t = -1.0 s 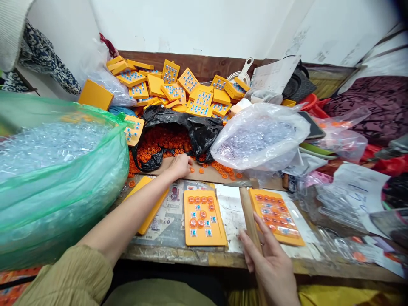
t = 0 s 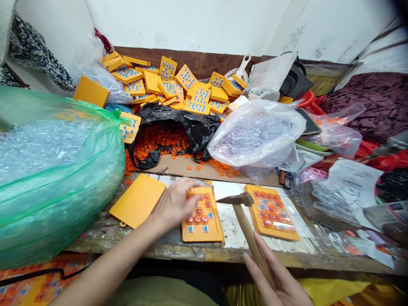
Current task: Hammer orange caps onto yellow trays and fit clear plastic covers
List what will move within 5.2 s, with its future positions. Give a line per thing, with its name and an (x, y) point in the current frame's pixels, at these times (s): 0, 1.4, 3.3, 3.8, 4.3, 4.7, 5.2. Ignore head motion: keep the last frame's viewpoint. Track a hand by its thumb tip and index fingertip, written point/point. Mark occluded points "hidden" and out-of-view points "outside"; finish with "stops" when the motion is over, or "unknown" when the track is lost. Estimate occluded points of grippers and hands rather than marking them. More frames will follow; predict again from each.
wooden-handled hammer: hidden hidden hidden (242, 216) (235, 244) (230, 247) (234, 246)
left hand: (197, 194)/(200, 185) (191, 190)/(194, 187) (154, 151)/(157, 136) (59, 154)/(70, 148) (192, 210)/(196, 188) (187, 209)/(196, 190) (187, 211)/(193, 187)

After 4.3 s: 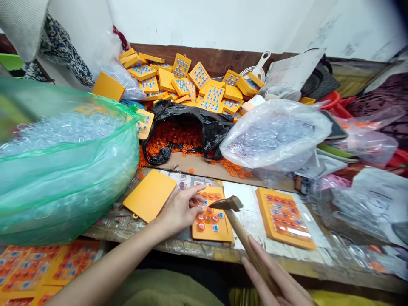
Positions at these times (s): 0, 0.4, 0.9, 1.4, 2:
wooden-handled hammer: (247, 247) (243, 248) (248, 248) (257, 236) (246, 217)
left hand: (202, 209)/(207, 187) (198, 207)/(207, 189) (197, 209)/(204, 186) (194, 202)/(197, 188) (207, 202)/(184, 182)
right hand: (248, 268)/(247, 239) (244, 265)/(241, 237) (246, 267)/(242, 239) (246, 219)/(247, 202) (221, 219)/(222, 201)

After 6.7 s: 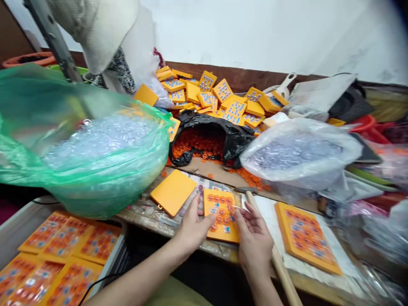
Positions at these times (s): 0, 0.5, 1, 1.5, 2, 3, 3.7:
yellow tray with orange caps: (221, 215) (221, 217) (214, 216) (215, 215) (217, 221) (214, 217) (216, 221)
left hand: (216, 212)/(203, 193) (227, 209)/(217, 198) (222, 224)/(205, 207) (227, 212)/(211, 199) (221, 210)/(217, 201) (210, 199)/(208, 191) (213, 202)/(210, 195)
right hand: (234, 210)/(243, 203) (244, 214)/(246, 207) (229, 227)/(235, 221) (246, 189)/(248, 187) (275, 143)/(278, 144) (240, 204)/(235, 198) (318, 222)/(320, 217)

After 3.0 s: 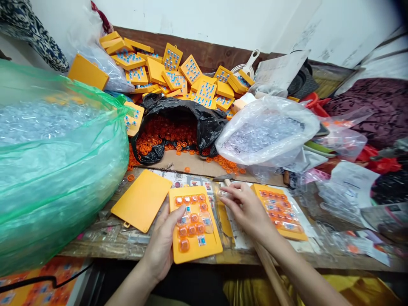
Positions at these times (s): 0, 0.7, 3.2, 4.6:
yellow tray with orange caps: (194, 223) (196, 229) (192, 231) (206, 246)
left hand: (187, 204)/(184, 191) (190, 208)/(187, 195) (184, 211)/(175, 197) (202, 226)/(195, 209)
right hand: (220, 198)/(214, 192) (285, 196)/(286, 191) (284, 182)/(285, 175) (208, 229)/(225, 212)

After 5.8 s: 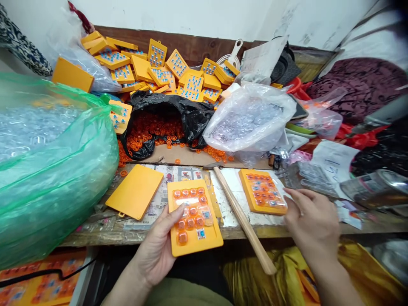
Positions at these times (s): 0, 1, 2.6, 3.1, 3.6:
yellow tray with orange caps: (193, 216) (188, 208) (290, 193) outside hidden
yellow tray with orange caps: (263, 191) (263, 191) hidden outside outside
clear plastic cover: (278, 190) (188, 207) (289, 195) outside hidden
left hand: (184, 207)/(183, 195) (203, 242)/(191, 199) (288, 213)/(247, 166) unknown
right hand: (298, 200)/(292, 193) (207, 231)/(204, 230) unknown

